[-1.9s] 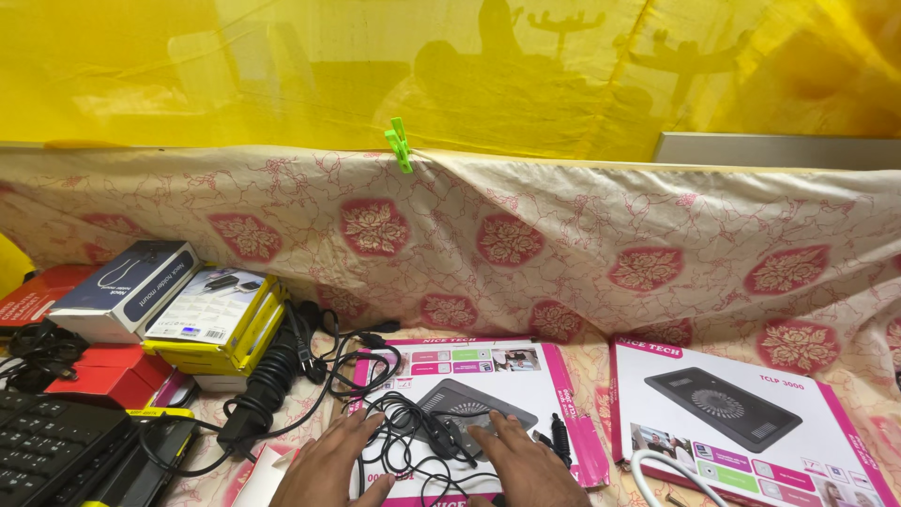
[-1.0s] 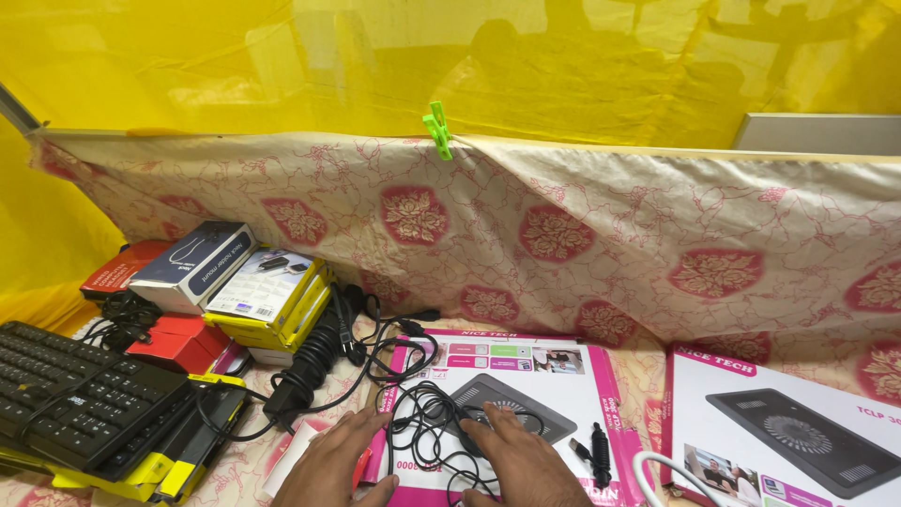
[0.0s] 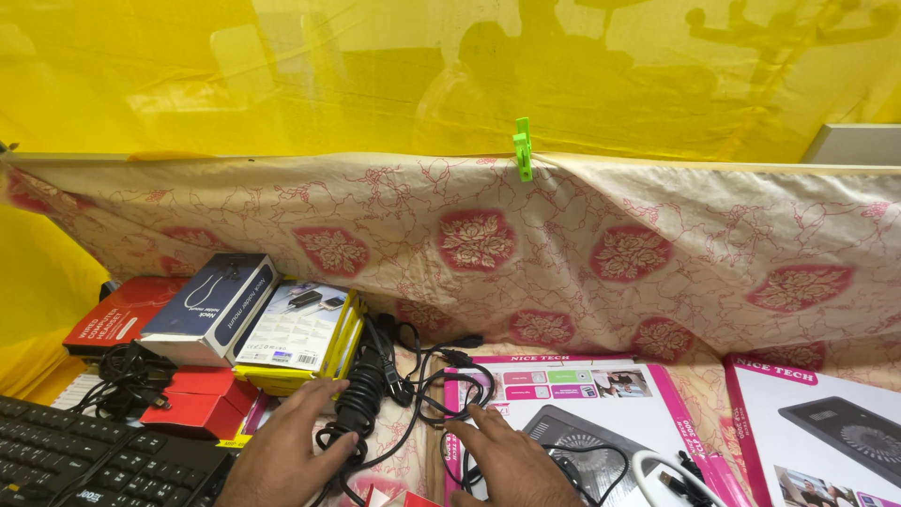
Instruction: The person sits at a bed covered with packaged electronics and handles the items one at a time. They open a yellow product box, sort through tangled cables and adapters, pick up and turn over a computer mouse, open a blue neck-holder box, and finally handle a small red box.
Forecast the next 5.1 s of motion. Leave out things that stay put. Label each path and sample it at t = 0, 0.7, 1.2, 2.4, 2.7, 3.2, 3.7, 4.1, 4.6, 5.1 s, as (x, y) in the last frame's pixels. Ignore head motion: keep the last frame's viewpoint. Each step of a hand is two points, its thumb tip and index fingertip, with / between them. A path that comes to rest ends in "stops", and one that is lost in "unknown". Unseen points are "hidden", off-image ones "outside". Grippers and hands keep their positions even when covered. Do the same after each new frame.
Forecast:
yellow and white product box: (298, 331) (304, 328) (343, 359) (513, 400) (515, 400) (529, 397) (532, 412) (513, 418) (489, 395) (447, 383)
blue network cable: hidden hidden hidden hidden hidden (563, 416) (550, 429) (539, 439) (526, 451) (523, 426)
left hand: (352, 438)/(341, 377) (337, 369)/(280, 326) (356, 427)/(314, 350) (487, 405)/(469, 380) (478, 397)/(485, 387) (479, 389)/(490, 379) (487, 399)/(500, 388) (479, 404)/(494, 397) (454, 381)/(466, 382) (412, 378)/(416, 371)
right hand: (456, 498)/(454, 420) (427, 494)/(428, 416) (434, 487)/(435, 413) (551, 432)/(553, 380) (562, 435)/(561, 376) (590, 432)/(602, 381) (573, 481)/(546, 427) (551, 492)/(536, 423) (543, 479)/(543, 426) (589, 471)/(588, 449)

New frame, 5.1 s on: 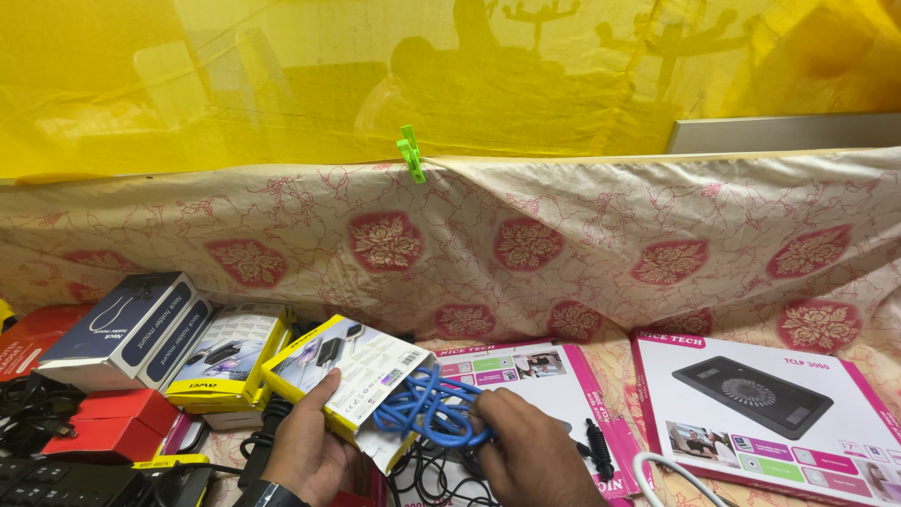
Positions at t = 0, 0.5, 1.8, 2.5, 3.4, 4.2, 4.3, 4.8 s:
yellow and white product box: (348, 373) (360, 421) (388, 442) stops
blue network cable: (427, 408) (477, 368) (408, 384) (372, 393) (327, 384) (425, 392) (426, 396) (460, 420)
left hand: (330, 377)/(340, 372) (385, 384)/(406, 393) (375, 375)/(395, 368) (356, 362)/(369, 353) (247, 334)/(274, 334) (408, 406)/(411, 332) (408, 420)/(413, 330) (371, 380)/(364, 387)
right hand: (486, 443)/(484, 422) (515, 411)/(522, 408) (502, 388)/(511, 383) (462, 455)/(462, 418) (499, 452)/(494, 464) (435, 458)/(453, 388) (437, 462)/(448, 399) (524, 373)/(512, 392)

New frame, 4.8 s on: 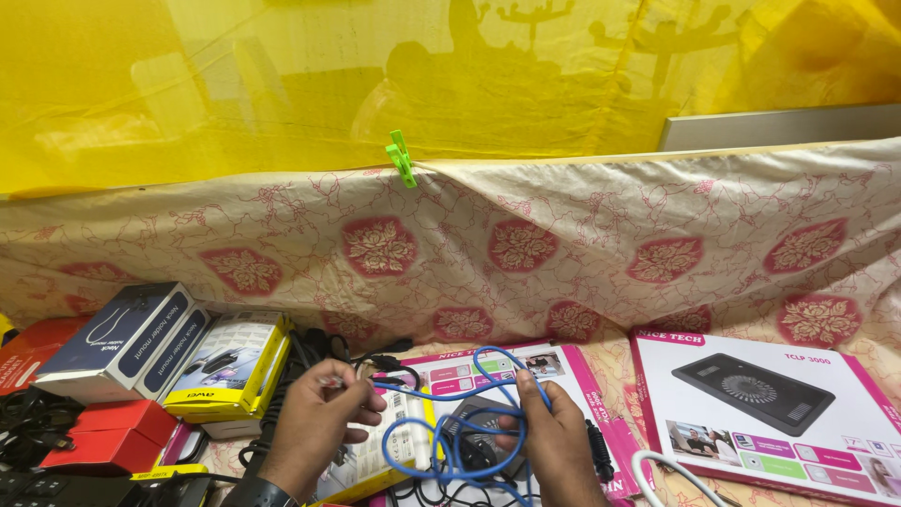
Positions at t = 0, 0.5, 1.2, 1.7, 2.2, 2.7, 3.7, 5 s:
yellow and white product box: (377, 448) (377, 448) (377, 448) (377, 448) (377, 448) (355, 440) (406, 420) (605, 360)
blue network cable: (458, 422) (486, 377) (686, 350) (743, 413) (527, 398) stops
left hand: (367, 385)/(360, 391) (497, 492)/(484, 414) (583, 464)/(564, 368) (581, 476)/(561, 401) (481, 503)/(481, 445) outside/(418, 438) (380, 492)/(382, 446) (257, 437)/(248, 412)
right hand: (521, 373)/(510, 393) (491, 435)/(489, 427) (626, 394)/(630, 373) (610, 443)/(603, 381) (489, 505)/(478, 457) outside/(424, 446) (443, 445)/(444, 435) (280, 472)/(270, 438)

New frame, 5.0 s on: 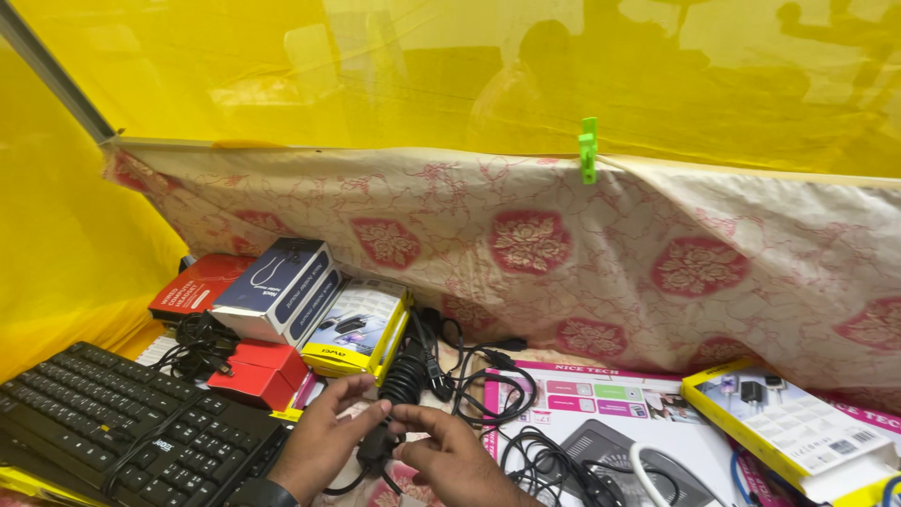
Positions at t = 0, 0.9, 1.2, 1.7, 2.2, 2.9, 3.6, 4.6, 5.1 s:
yellow and white product box: (358, 327) (355, 325) (362, 326) (372, 331) (440, 341) (633, 413) (810, 479) (781, 479) (536, 390)
black wired computer mouse: hidden hidden hidden hidden hidden hidden hidden (692, 498) (651, 475)
left hand: (382, 410)/(372, 382) (354, 363)/(328, 335) (355, 362)/(327, 349) (372, 357)/(362, 367) (459, 399)/(464, 389) (574, 411)/(591, 425) (654, 450)/(652, 452) (621, 440)/(625, 446) (489, 391)/(492, 390)
right hand: (403, 454)/(393, 415) (369, 402)/(401, 383) (365, 393)/(401, 379) (404, 374)/(421, 359) (503, 385)/(522, 370) (679, 469)/(686, 424) outside/(704, 451) (682, 499)/(667, 474) (730, 482)/(695, 458)

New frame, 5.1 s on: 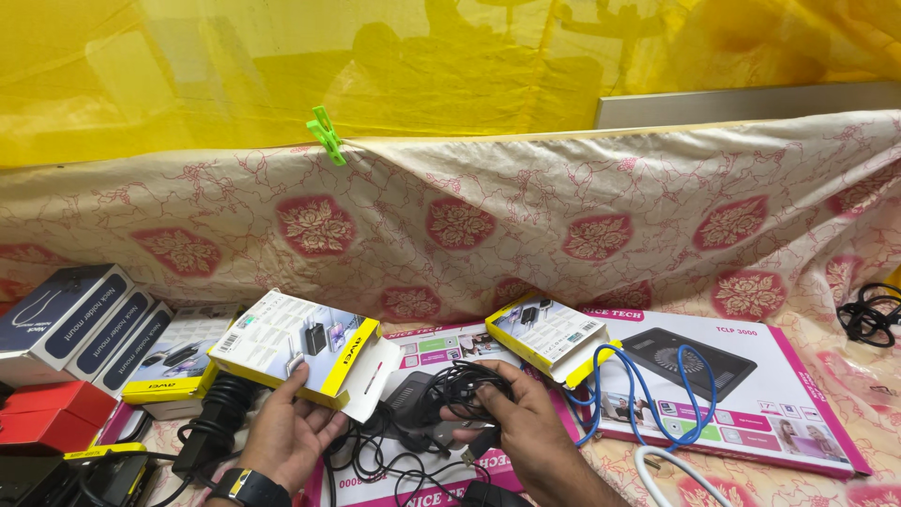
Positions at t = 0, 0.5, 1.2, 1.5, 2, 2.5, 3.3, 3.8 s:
yellow and white product box: (296, 348) (339, 401) (326, 408) stops
black wired computer mouse: (429, 397) (428, 417) (322, 404) (369, 421) (388, 448) (383, 469) (360, 472) (335, 475)
left hand: (302, 369)/(315, 369) (447, 461)/(447, 401) (343, 364)/(339, 368) (390, 391)/(380, 349) (418, 391)/(414, 379) (413, 418)/(432, 377) (392, 419)/(419, 365) (394, 419)/(403, 416)
right hand: (483, 384)/(464, 374) (458, 384)/(438, 374) (587, 367)/(579, 362) (541, 352)/(530, 340) (424, 454)/(448, 390) (485, 404)/(465, 356) (464, 442)/(453, 379) (562, 335)/(539, 349)

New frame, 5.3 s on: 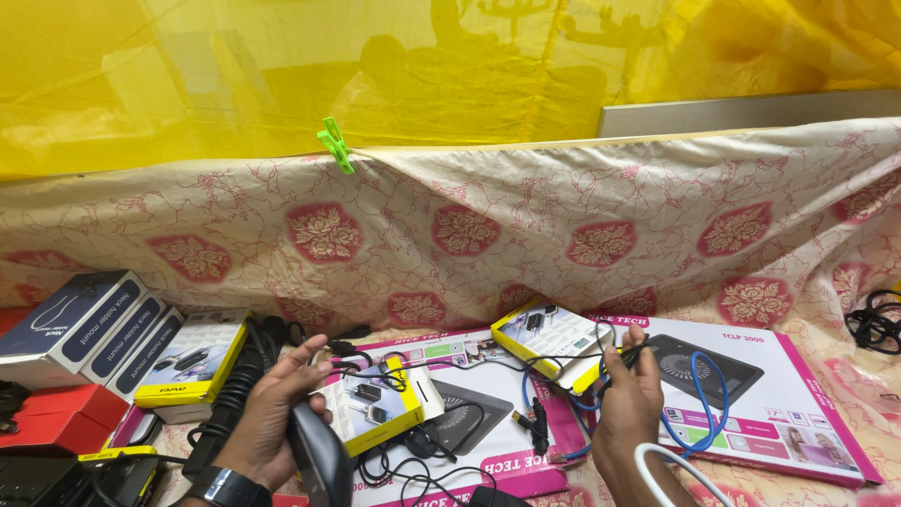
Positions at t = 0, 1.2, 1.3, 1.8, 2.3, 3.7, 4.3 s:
black wired computer mouse: (320, 453) (358, 471) (371, 478) (348, 467) (340, 444) (511, 397) (511, 397)
left hand: (321, 368)/(321, 342) (401, 387)/(410, 359) (429, 404)/(436, 374) (360, 359)/(387, 372) (305, 347)/(326, 353) (343, 413)/(355, 402) (236, 421)/(239, 400)
right hand: (616, 346)/(633, 327) (434, 399)/(427, 403) (437, 392)/(432, 401) (523, 343)/(516, 354) (532, 366)/(532, 374) (335, 439)/(337, 419) (225, 462)/(240, 407)

